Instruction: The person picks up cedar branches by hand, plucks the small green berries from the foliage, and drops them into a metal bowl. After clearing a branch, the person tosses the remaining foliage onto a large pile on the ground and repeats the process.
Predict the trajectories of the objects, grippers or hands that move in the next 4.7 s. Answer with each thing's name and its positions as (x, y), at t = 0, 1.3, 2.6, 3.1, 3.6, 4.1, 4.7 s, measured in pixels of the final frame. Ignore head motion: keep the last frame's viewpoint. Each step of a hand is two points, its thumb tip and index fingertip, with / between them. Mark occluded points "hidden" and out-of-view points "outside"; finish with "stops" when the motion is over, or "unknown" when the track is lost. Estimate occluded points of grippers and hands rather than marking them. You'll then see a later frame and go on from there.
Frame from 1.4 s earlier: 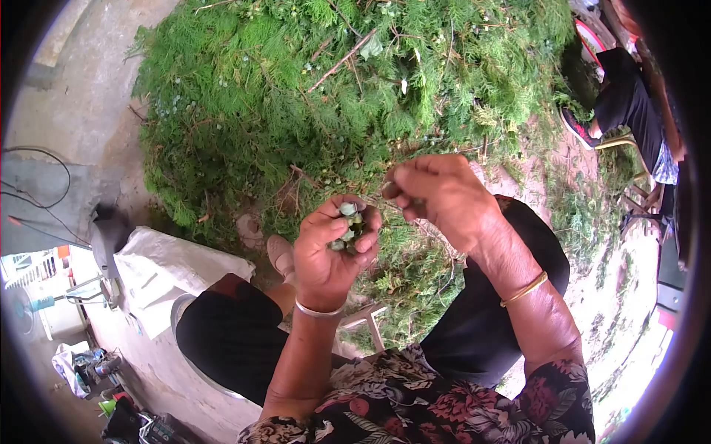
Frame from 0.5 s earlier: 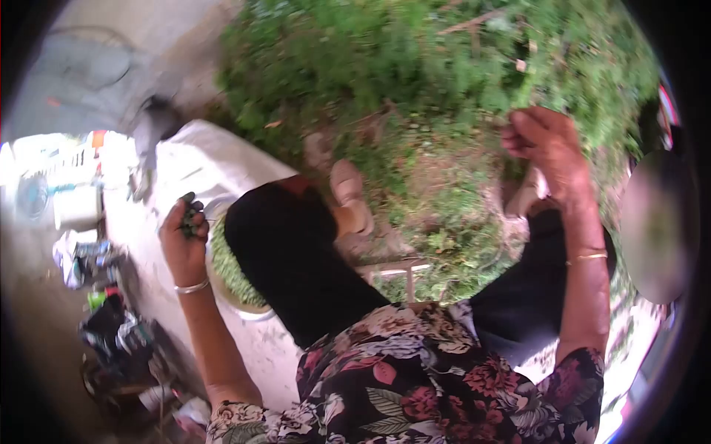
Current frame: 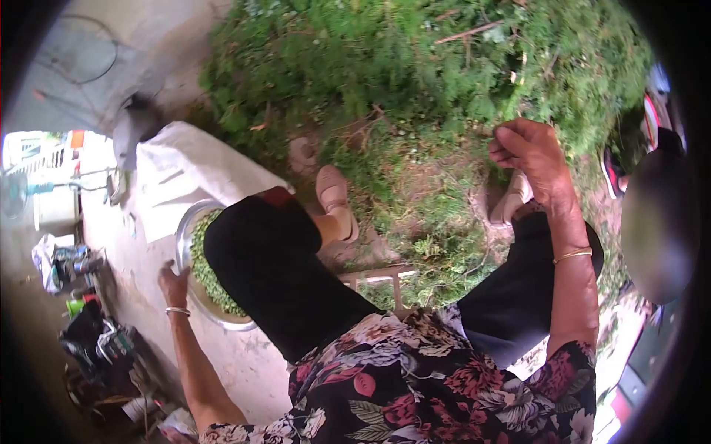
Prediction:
handful of small green cedar berries: hidden (410, 149) (420, 160) (414, 173) (433, 162) (452, 153) (433, 175)
left hand: (185, 270)/(170, 260) (413, 148)/(409, 144) (426, 159)/(425, 157) (421, 165)/(420, 165) (444, 141)/(444, 137) (459, 144)/(459, 145) (442, 179)/(443, 178)
right hand: (502, 128)/(495, 135) (495, 224)/(487, 203) (490, 225)/(482, 204) (494, 223)/(487, 201) (500, 222)/(491, 204) (503, 222)/(497, 206) (500, 218)/(496, 198)

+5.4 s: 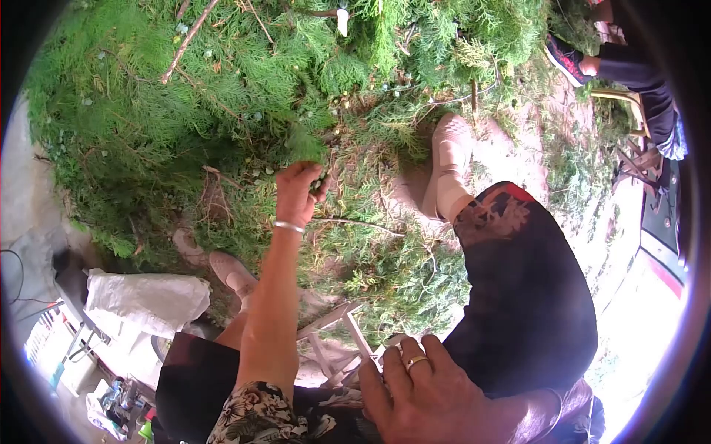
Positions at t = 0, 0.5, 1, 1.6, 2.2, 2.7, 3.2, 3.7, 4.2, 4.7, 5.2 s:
handful of small green cedar berries: (317, 183) hidden hidden (251, 176) (262, 174) (273, 233) (265, 200) (260, 210) (255, 221) (268, 241) outside
left hand: (320, 166)/(321, 167) (335, 145)/(337, 147) (338, 150)/(332, 152) (255, 175)/(255, 173) (269, 173)/(268, 177) (266, 217)/(270, 214) (264, 198)/(260, 197) (254, 203)/(256, 207) (264, 215)/(262, 216) (268, 221)/(270, 222) outside/(248, 441)

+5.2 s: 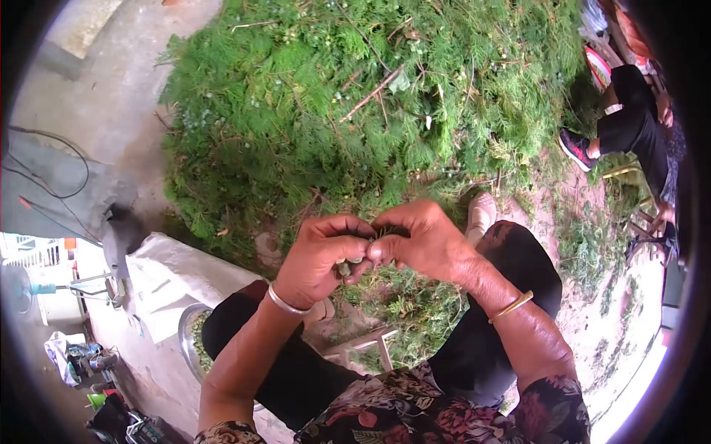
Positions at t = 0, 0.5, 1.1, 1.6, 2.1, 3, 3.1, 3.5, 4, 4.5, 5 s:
handful of small green cedar berries: (351, 264) (351, 265) (352, 239) (356, 241) (365, 253) (378, 267) (373, 256) (251, 233) hidden hidden hidden
left hand: (366, 245)/(371, 238) (355, 242)/(372, 241) (323, 202)/(365, 203) (333, 204)/(366, 204) (356, 233)/(377, 221) (386, 258)/(397, 254) (372, 244)/(384, 233) (230, 214)/(246, 207) (195, 352)/(196, 350) (284, 261)/(292, 235) (391, 266)/(393, 261)
right hand: (373, 252)/(378, 240) (394, 206)/(396, 210) (368, 241)/(355, 219) (371, 238)/(361, 228) (374, 217)/(369, 218) (412, 194)/(405, 184) (418, 222)/(407, 214) (417, 211)/(424, 204) (401, 215)/(411, 208) (422, 226)/(422, 212) (470, 213)/(474, 189)

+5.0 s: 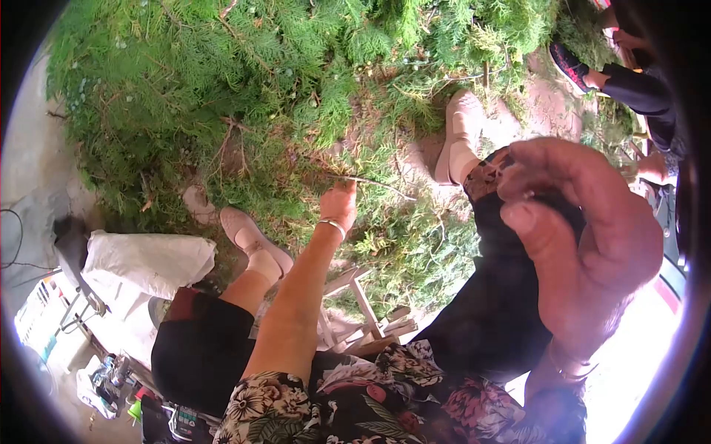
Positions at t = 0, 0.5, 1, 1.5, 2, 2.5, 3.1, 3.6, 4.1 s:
left hand: (350, 197)/(350, 190) (335, 176)/(335, 177) (362, 242)/(353, 240) (152, 354)/(149, 347) (306, 202)/(271, 188) (323, 140)/(299, 108) (308, 148)/(298, 146) (303, 142)/(285, 133) (293, 149)/(291, 141)
right hand: (520, 204)/(535, 145) (460, 231)/(455, 164) (417, 230)/(419, 233) (402, 222)/(409, 199) (417, 247)/(394, 207) (418, 283)/(425, 235) (447, 246)/(465, 187) (462, 237)/(477, 178) (464, 228)/(458, 182)

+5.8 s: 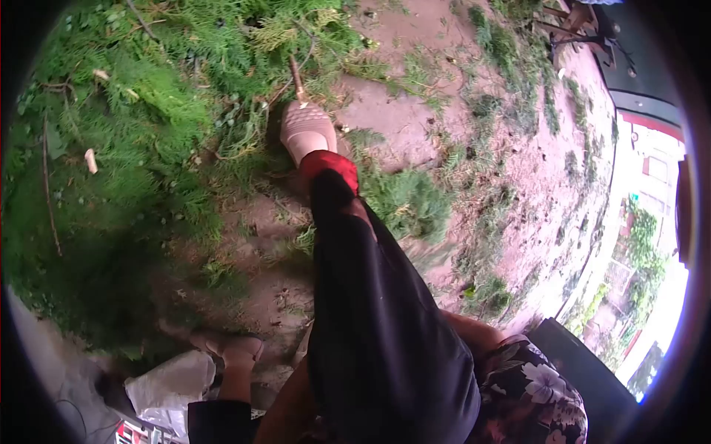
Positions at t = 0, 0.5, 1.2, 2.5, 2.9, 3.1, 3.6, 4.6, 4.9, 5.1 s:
small cedar sprig with berries: hidden hidden hidden (389, 113) (303, 104) (306, 123) (325, 136) (316, 134) (287, 138) (312, 125)
left hand: (313, 288)/(293, 264) (358, 322)/(361, 303) (293, 263)/(274, 238) (268, 208)/(261, 192) (304, 124)/(290, 123) (298, 123)/(299, 125) (319, 132)/(325, 130) (232, 212)/(227, 191) (299, 157)/(290, 125) (301, 139)/(297, 126)
right hand: (313, 158)/(327, 148) (288, 118)/(292, 118) (292, 126)/(293, 129) (392, 95)/(384, 99) (309, 97)/(310, 108) (315, 104)/(308, 115) (331, 130)/(329, 118) (329, 135)/(323, 125) (293, 138)/(285, 133) (316, 140)/(311, 138)

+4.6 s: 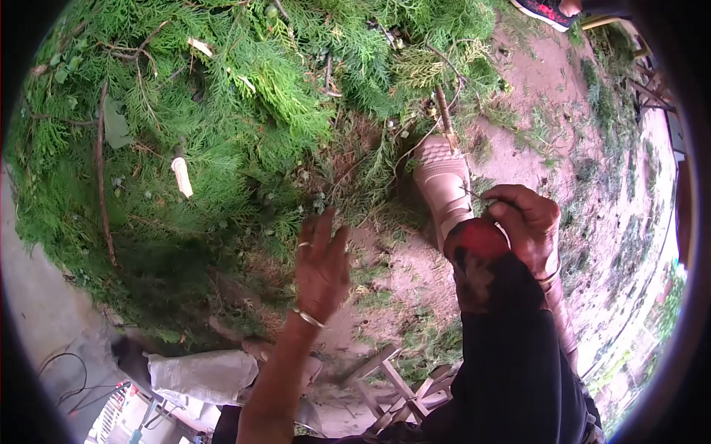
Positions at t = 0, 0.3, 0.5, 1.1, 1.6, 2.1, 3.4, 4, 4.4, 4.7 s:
small cedar sprig with berries: (480, 200) (453, 198) (479, 189) hidden hidden hidden hidden hidden hidden hidden
leafy green cedar branch: hidden hidden hidden hidden hidden (291, 189) outside outside outside hidden
left hand: (348, 250)/(349, 227) (457, 220)/(455, 182) (470, 205)/(467, 188) (420, 124)/(436, 115) (331, 245)/(337, 233) (311, 216)/(310, 214) outside outside outside outside
right hand: (495, 205)/(489, 191) (466, 205)/(457, 196) (478, 205)/(472, 201) (518, 187)/(505, 195) (487, 206)/(477, 212) (412, 299)/(408, 300) (593, 327)/(589, 315) outside unknown

